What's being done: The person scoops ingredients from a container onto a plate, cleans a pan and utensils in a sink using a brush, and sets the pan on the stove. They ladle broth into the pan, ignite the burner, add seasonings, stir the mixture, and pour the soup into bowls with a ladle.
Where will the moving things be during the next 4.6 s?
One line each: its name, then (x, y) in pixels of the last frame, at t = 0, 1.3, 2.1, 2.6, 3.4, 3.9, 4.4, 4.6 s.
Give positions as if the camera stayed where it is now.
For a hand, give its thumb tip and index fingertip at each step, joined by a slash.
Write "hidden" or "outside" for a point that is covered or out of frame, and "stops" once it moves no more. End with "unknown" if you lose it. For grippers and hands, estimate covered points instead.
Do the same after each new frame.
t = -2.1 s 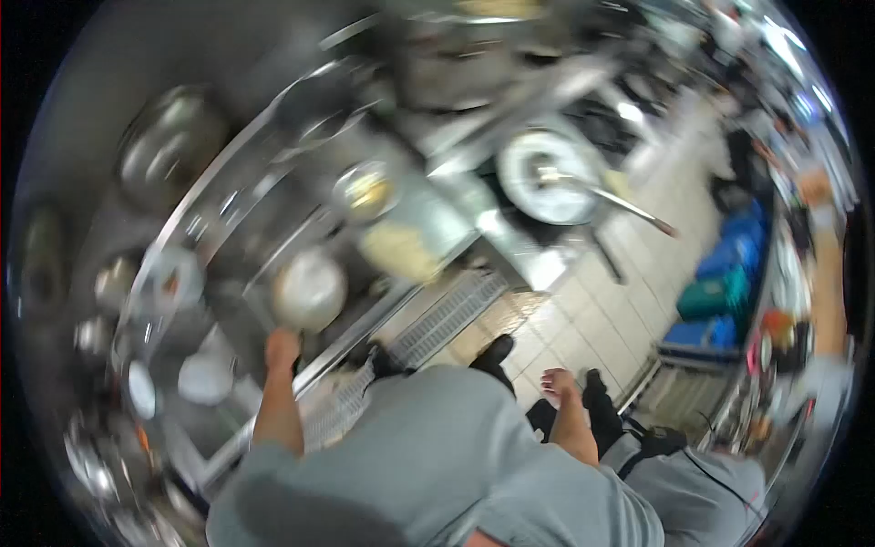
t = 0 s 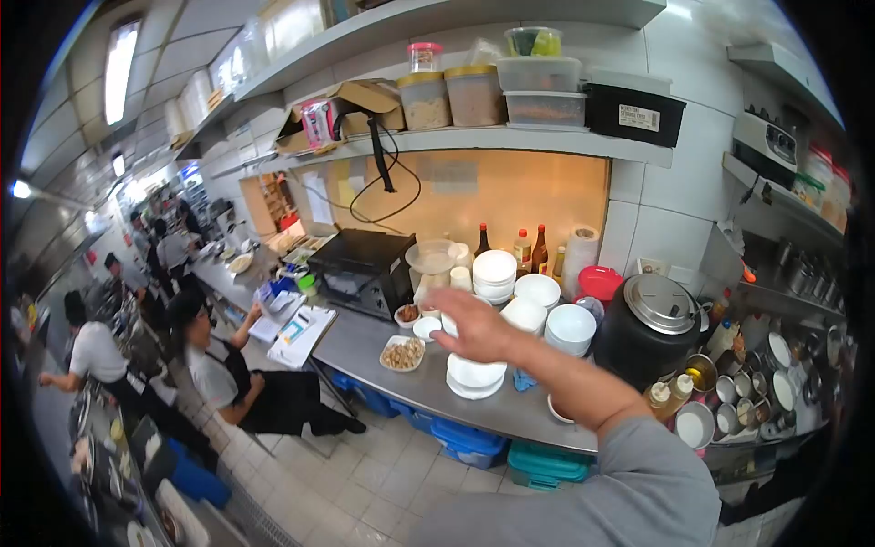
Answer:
translucent plastic food container: (425, 104) (425, 104) (392, 180) (418, 373) (416, 418) (395, 403) (406, 412) (397, 406)
yellow container lid: (421, 78) (421, 78) (357, 154) (422, 373) (515, 410) stops
small white plastic spoon: hidden hidden hidden hidden (412, 410) (412, 410) (400, 393) (396, 386)

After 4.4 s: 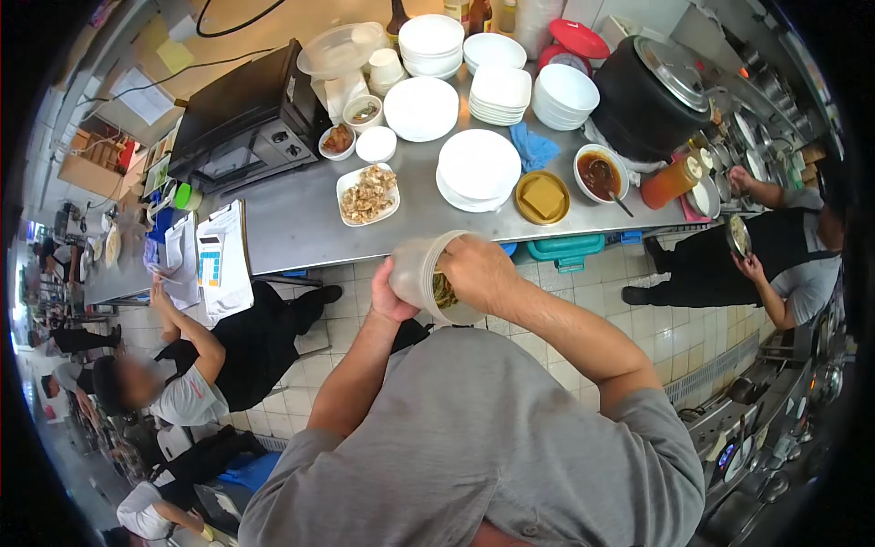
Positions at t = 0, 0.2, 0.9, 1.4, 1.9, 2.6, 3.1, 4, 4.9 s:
translucent plastic food container: (435, 276) (418, 276) (348, 251) (319, 243) (320, 244) (326, 234) (303, 232) (324, 232) (320, 218)
small white plastic spoon: (418, 259) (405, 253) (362, 233) (373, 173) (319, 218) (329, 231) (366, 185) hidden (388, 168)
left hand: (385, 253)/(419, 240) (367, 263)/(402, 247) (291, 263)/(318, 241) (267, 253)/(295, 233) (265, 246)/(293, 224) (273, 238)/(298, 218) (256, 243)/(281, 224) (273, 228)/(295, 213) unknown
right hand: (454, 269)/(453, 262) (441, 269)/(440, 261) (371, 223)/(371, 230) (377, 173)/(379, 176) (330, 210)/(326, 202) (329, 215)/(331, 221) (375, 178)/(375, 180) (315, 220)/(318, 225) (391, 169)/(390, 167)

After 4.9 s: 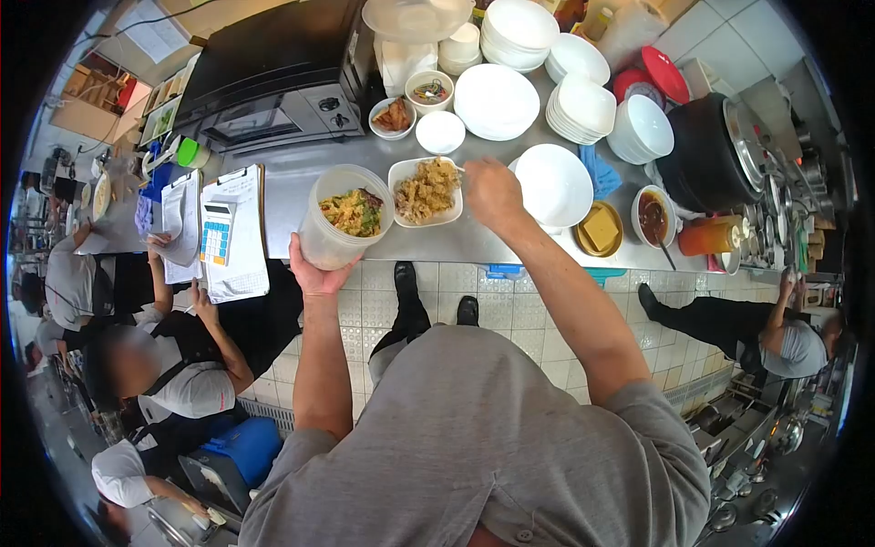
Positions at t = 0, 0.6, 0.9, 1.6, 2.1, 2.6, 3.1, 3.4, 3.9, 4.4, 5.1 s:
translucent plastic food container: (367, 211) (365, 199) (353, 195) (362, 194) (355, 198) (371, 198) (340, 196) (327, 214) (329, 233) (382, 293) (515, 293)
yellow container lid: (597, 228) (597, 228) (597, 228) (597, 228) (597, 228) (597, 228) (597, 228) (597, 228) (597, 228) (602, 229) (628, 255)
small white plastic spoon: (458, 170) (395, 195) (414, 178) (420, 181) (395, 195) (406, 182) (417, 169) (422, 187) (457, 163) (378, 290) (378, 290)
right hand: (473, 180)/(471, 177) (423, 200)/(417, 196) (445, 184)/(437, 179) (453, 186)/(447, 183) (426, 198)/(421, 195) (401, 193)/(403, 197) (434, 161)/(437, 171) (441, 181)/(438, 184) (470, 172)/(467, 171) (588, 244)/(588, 230) (655, 297)/(664, 284)

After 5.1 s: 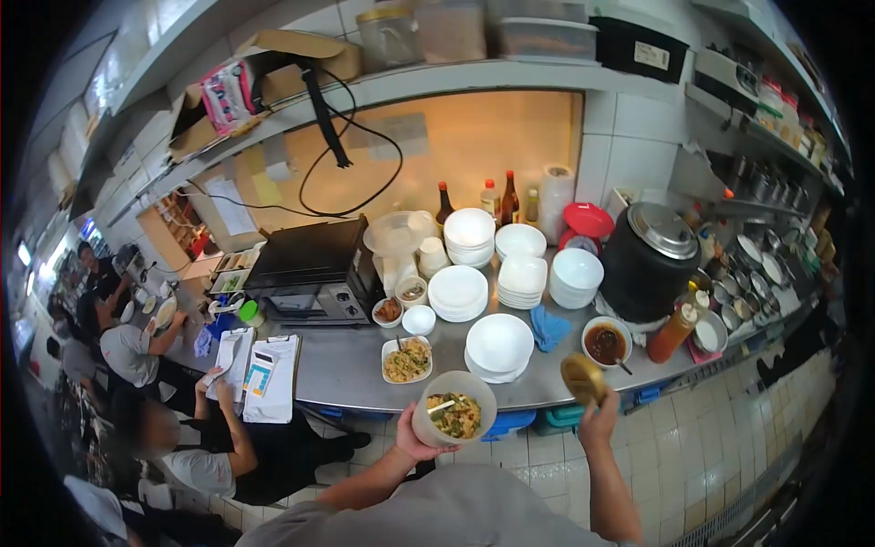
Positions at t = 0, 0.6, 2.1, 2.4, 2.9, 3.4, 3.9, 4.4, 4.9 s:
translucent plastic food container: (453, 410) (468, 426) (378, 42) (377, 39) hidden hidden hidden hidden hidden
yellow container lid: (584, 380) (512, 416) (371, 8) (370, 8) hidden hidden hidden hidden hidden
left hand: (412, 398)/(447, 394) (459, 401)/(493, 397) (419, 76)/(398, 50) (434, 82)/(403, 55) (625, 343)/(636, 313) (606, 457)/(618, 447) (745, 409)/(747, 411) (728, 420)/(725, 418) (776, 411)/(771, 411)
right hand: (594, 397)/(599, 382) (493, 435)/(500, 390) (547, 467)/(551, 465) (550, 471)/(553, 471) (569, 532)/(571, 532) outside outside outside unknown

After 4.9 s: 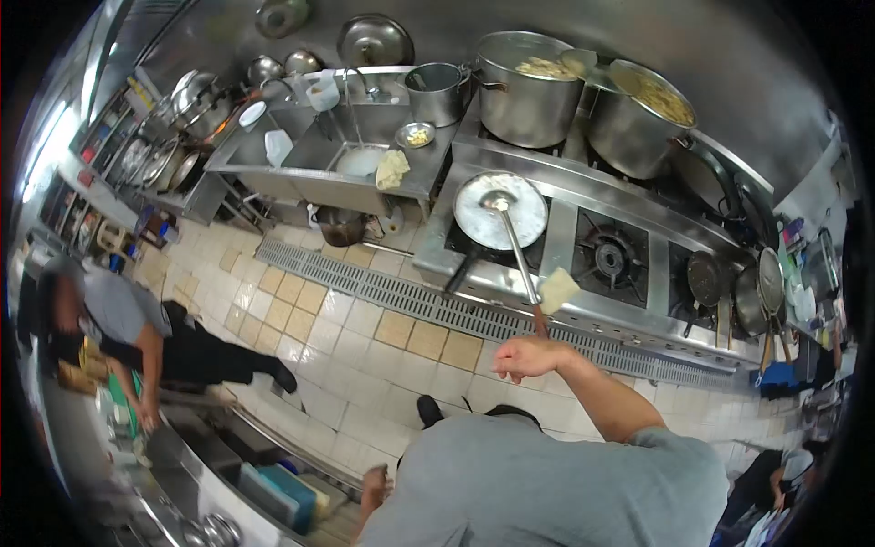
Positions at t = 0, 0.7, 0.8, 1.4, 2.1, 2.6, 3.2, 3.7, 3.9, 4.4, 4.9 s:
frying pan with black handle: (360, 163) (360, 163) (360, 163) (360, 163) (360, 163) (360, 163) (356, 136) (351, 155) (350, 152) (348, 148) (349, 145)
bamboo wok brush: hidden hidden hidden hidden hidden (357, 158) (357, 130) (365, 139) (334, 153) (331, 156) (353, 160)
left hand: (387, 461)/(388, 461) (329, 134)/(337, 136) (332, 123)/(338, 125) (365, 84)/(371, 89) (329, 146)/(333, 150) (369, 134)/(371, 137) (318, 156)/(313, 155) (315, 173)/(315, 175) (314, 170)/(311, 175) (314, 167)/(313, 170) (314, 163)/(312, 164)
right hand: (498, 366)/(506, 374) (388, 157)/(395, 159) (373, 148)/(381, 148) (343, 141)/(343, 145) (356, 113)/(354, 117) (356, 168)/(361, 171) (345, 140)/(356, 146) (354, 151)/(358, 156) (343, 162)/(351, 156) (330, 165)/(340, 164) (351, 171)/(357, 167)

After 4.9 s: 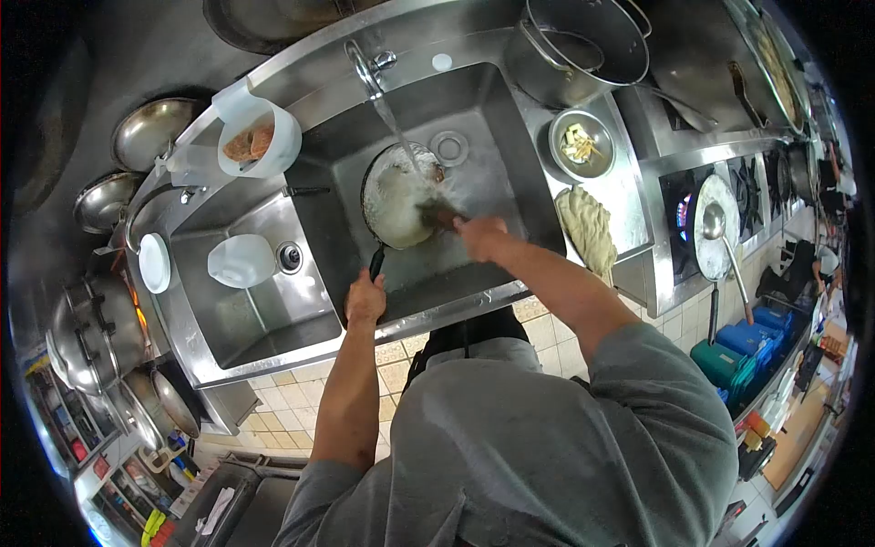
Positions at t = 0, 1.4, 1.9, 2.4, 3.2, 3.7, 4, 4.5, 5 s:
bamboo wok brush: (444, 217) (430, 244) (402, 211) (398, 244) (422, 207) (419, 199) (424, 199) (424, 220) (449, 216)
right hand: (474, 247)/(458, 223) (476, 256)/(454, 232) (439, 239)/(431, 207) (445, 264)/(435, 227) (423, 252)/(420, 225) (427, 249)/(421, 221) (400, 252)/(415, 212) (437, 230)/(439, 228) (471, 219)/(473, 215)

